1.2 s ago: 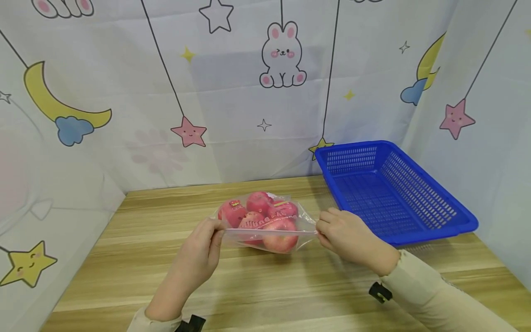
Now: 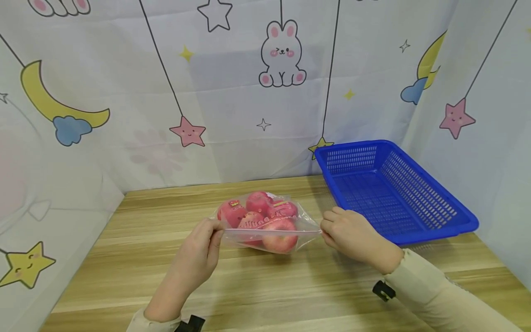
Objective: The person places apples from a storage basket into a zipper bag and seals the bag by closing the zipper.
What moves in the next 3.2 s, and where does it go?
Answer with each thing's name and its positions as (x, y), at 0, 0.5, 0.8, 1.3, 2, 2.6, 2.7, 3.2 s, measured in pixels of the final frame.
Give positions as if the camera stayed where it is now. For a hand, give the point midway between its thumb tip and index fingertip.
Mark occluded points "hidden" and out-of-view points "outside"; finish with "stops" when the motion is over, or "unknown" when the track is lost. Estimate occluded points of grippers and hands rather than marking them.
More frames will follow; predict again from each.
left hand: (219, 231) (219, 230) (218, 231) (217, 229) (218, 230) (217, 246) (217, 248) unknown

